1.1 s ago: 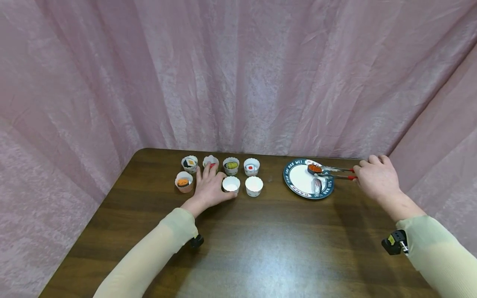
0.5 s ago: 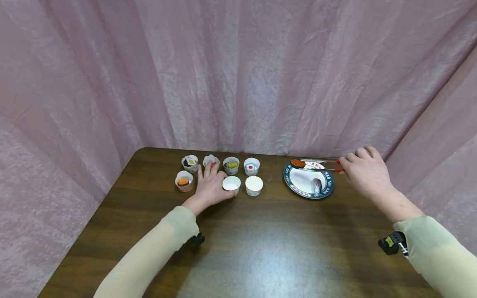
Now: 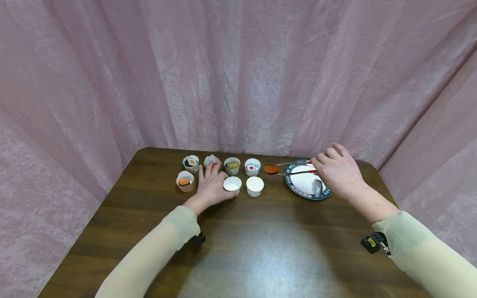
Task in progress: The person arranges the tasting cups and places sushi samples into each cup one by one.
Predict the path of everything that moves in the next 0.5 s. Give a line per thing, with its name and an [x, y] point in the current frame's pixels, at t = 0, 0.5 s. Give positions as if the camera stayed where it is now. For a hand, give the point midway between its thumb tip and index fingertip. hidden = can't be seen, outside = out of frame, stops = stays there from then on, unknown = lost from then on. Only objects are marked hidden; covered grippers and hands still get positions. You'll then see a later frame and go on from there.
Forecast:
metal tongs with red handles: [307, 167] [277, 169]
orange roe sushi with seaweed wrap: [271, 170] [244, 178]
right hand: [314, 165] [283, 161]

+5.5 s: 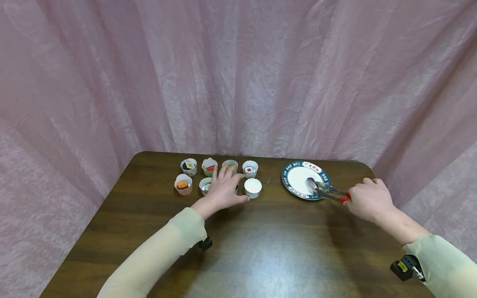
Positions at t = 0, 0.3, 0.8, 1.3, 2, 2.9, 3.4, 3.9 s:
metal tongs with red handles: [341, 195] [343, 192] [346, 191] [345, 190] [338, 182] [306, 170] [282, 167] [271, 167]
silver-gray fish nigiri sushi: [312, 185] [311, 183] [312, 183] [311, 183] [303, 181] [274, 178] [259, 183] [257, 184]
right hand: [348, 204] [350, 197] [351, 196] [351, 196] [341, 183] [314, 164] [286, 157] [271, 158]

